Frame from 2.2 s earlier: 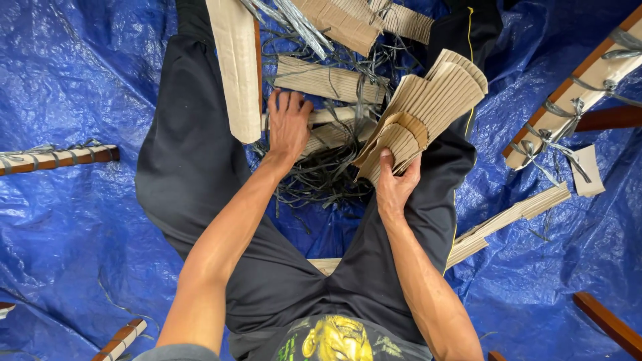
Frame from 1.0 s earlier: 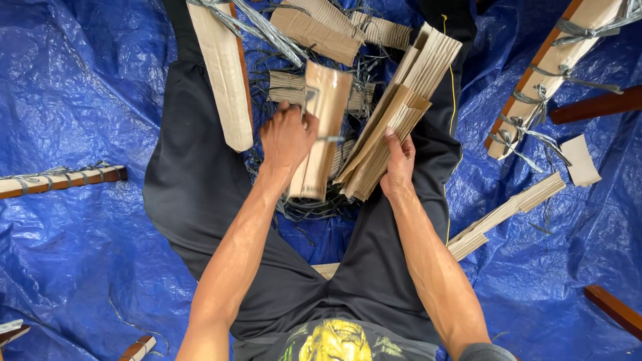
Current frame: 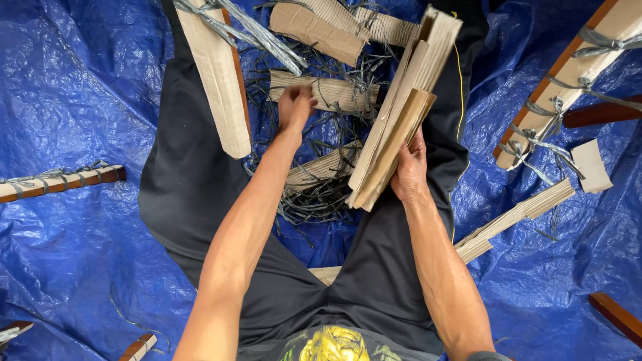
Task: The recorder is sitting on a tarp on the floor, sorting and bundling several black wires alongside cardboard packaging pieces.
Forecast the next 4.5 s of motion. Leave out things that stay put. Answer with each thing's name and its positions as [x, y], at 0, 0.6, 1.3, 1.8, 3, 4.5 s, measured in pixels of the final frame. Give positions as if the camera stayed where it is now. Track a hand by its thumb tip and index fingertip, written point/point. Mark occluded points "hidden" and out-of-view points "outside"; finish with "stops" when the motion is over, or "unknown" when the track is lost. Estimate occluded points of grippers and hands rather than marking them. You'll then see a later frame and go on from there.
stack of cardboard pieces: [403, 112] [382, 116] [395, 115] [384, 105] [339, 161] [407, 109]
long corrugated cardboard piece: [325, 93] [314, 88] [347, 72] [354, 175] [348, 180] hidden
pale corrugated cardboard piece: [321, 167] [321, 167] [321, 167] [321, 167] [321, 167] [330, 124]
left hand: [309, 83]/[309, 86] [315, 101]/[312, 98] [314, 104]/[327, 69] [339, 158]/[337, 130] [333, 186]/[331, 148] [325, 125]/[321, 117]
right hand: [396, 135]/[400, 117] [375, 131]/[379, 123] [385, 132]/[397, 131] [375, 141]/[389, 134] [351, 167]/[352, 152] [387, 130]/[400, 120]

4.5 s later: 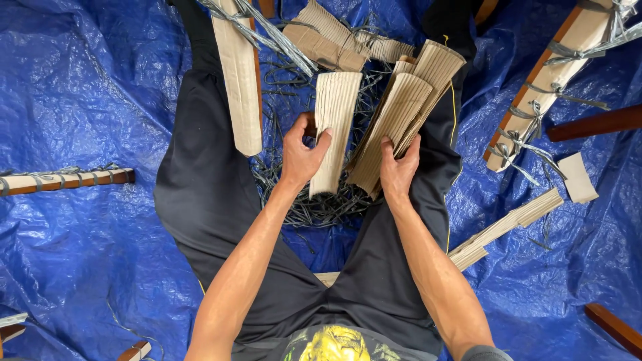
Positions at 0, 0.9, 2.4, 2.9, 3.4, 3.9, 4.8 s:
stack of cardboard pieces: [405, 118] [396, 119] [393, 132] [378, 143] [383, 139] [380, 136] [377, 138]
taped brown cardboard piece: [324, 49] [324, 49] [301, 104] [288, 122] [314, 112] [376, 123] hidden
short corrugated cardboard piece: [331, 26] [331, 26] [326, 118] [318, 128] [318, 128] [318, 128] [320, 92]
left hand: [329, 130]/[326, 123] [335, 132]/[326, 137] [314, 144]/[294, 122] [291, 134]/[290, 133] [315, 128]/[312, 120] [365, 143]/[350, 145] [291, 117]/[292, 107]
right hand: [387, 138]/[399, 129] [381, 130]/[392, 119] [388, 142]/[389, 133] [371, 150]/[376, 138] [372, 148]/[383, 138] [371, 146]/[380, 136] [369, 148]/[377, 136]

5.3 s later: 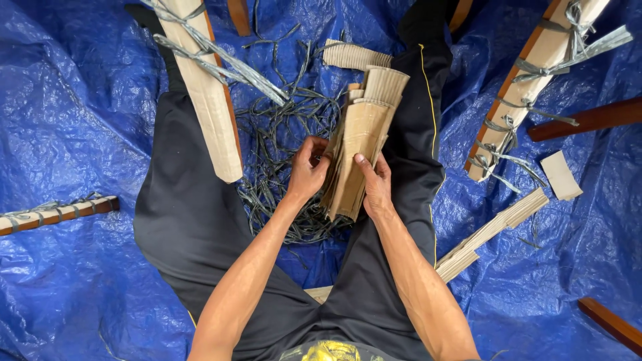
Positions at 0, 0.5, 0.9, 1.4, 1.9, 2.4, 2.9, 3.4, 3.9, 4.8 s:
stack of cardboard pieces: [363, 142] [363, 151] [373, 146] [375, 167] [349, 201] [388, 268] [436, 300] [523, 318] [504, 304] [555, 312]
narrow corrugated cardboard strip: [357, 56] [357, 56] [333, 62] [295, 130] [319, 177] hidden hidden hidden hidden hidden
left hand: [328, 154]/[328, 147] [341, 68]/[343, 63] [315, 81]/[310, 68] [284, 110]/[278, 72] [315, 180]/[321, 147] [365, 237]/[369, 223] [416, 266]/[413, 248] outside outside outside/[467, 297]
right hand: [357, 157]/[357, 146] [367, 162]/[372, 149] [371, 159]/[367, 151] [374, 176]/[371, 166] [347, 202]/[344, 185] [390, 252]/[383, 226] [393, 291]/[411, 265] [501, 316]/[511, 302] [493, 304]/[498, 298] [547, 314]/[531, 290]

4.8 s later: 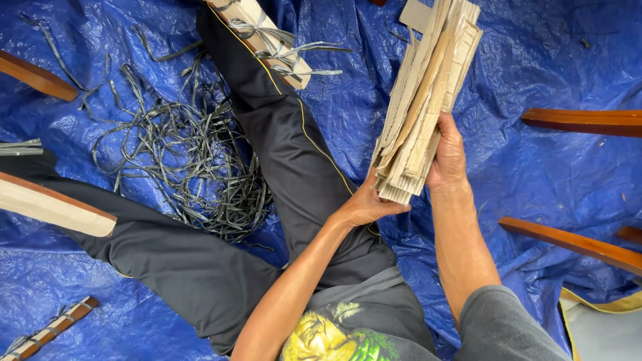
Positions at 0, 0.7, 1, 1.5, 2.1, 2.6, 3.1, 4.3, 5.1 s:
stack of cardboard pieces: [427, 102] [461, 107] [440, 116] [441, 106] [388, 126] stops
tangled pile of black wires: [191, 155] [191, 155] [191, 155] [191, 155] [209, 178] [203, 155] [194, 160] [146, 175] [146, 175]
small bundle of black wires: hidden hidden hidden hidden hidden hidden hidden [206, 168] [204, 151]
loose black wire strand: hidden [293, 195] [256, 179] [220, 186] hidden hidden hidden hidden hidden
left hand: [405, 207]/[385, 151] [267, 186]/[282, 199] [219, 180]/[237, 184] [191, 206]/[211, 203] [209, 214]/[204, 206] [198, 173]/[200, 161] [180, 200]/[183, 190] [204, 169]/[207, 159] [219, 179]/[210, 171]
right hand: [436, 110]/[418, 101] [454, 112]/[458, 101] [439, 118]/[445, 112] [442, 108]/[453, 104] [238, 189]/[236, 157] [230, 154]/[223, 133] [239, 143]/[227, 128] [229, 172]/[218, 161] [200, 152]/[199, 154]

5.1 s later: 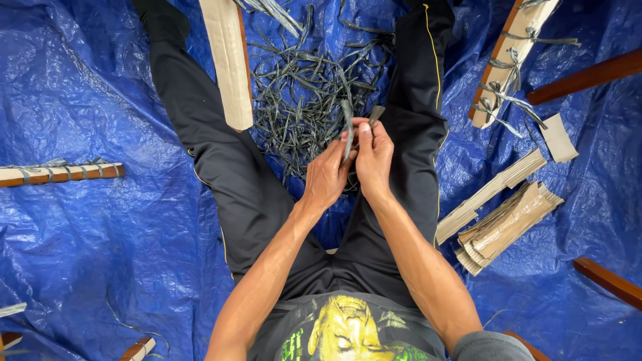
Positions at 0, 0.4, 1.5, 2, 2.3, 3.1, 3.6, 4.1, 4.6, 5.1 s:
small bundle of black wires: [361, 125] [382, 130] [417, 121] [380, 123] [373, 128] [357, 127] [358, 128] [374, 134] [369, 123] [354, 123]
left hand: [351, 154]/[350, 143] [351, 170]/[347, 170] [336, 177]/[336, 175] [342, 125]/[347, 112] [364, 128]/[371, 120] [354, 129]/[355, 129] [353, 131]/[355, 130] [316, 135]/[312, 127] [322, 115]/[319, 104] [330, 119]/[332, 105]
right hand: [359, 124]/[351, 122] [387, 116]/[375, 127] [422, 108]/[404, 118] [382, 128]/[363, 151] [377, 134]/[361, 160] [368, 132]/[358, 141] [363, 132]/[355, 147] [362, 136]/[365, 145] [362, 128]/[354, 134] [349, 130]/[345, 137]

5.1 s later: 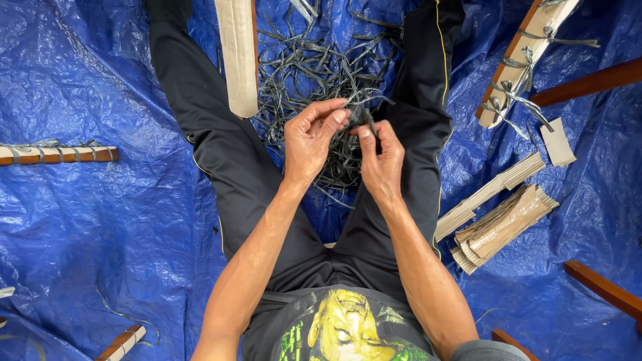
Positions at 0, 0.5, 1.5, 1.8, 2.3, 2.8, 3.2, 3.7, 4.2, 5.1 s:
small bundle of black wires: [365, 120] [425, 136] [409, 121] [403, 118] [375, 127] [379, 111] [445, 112] [432, 121] [432, 123] [405, 122]
thin black wire strand: hidden [310, 90] [193, 210] [169, 236] stops
left hand: [341, 115]/[343, 100] [304, 96]/[311, 90] [157, 240]/[126, 245] [275, 153]/[274, 143] [304, 142]/[307, 132] [338, 154]/[345, 148] [317, 176]/[323, 160] [322, 168]/[328, 160] [308, 139]/[293, 111] [309, 122]/[321, 123]
right hand: [360, 127]/[354, 134] [427, 127]/[413, 134] [406, 118]/[392, 131] [400, 117]/[387, 129] [365, 131]/[358, 138] [365, 119]/[355, 127] [444, 103]/[424, 117] [420, 119]/[407, 129] [421, 121]/[409, 131] [395, 129]/[387, 139]

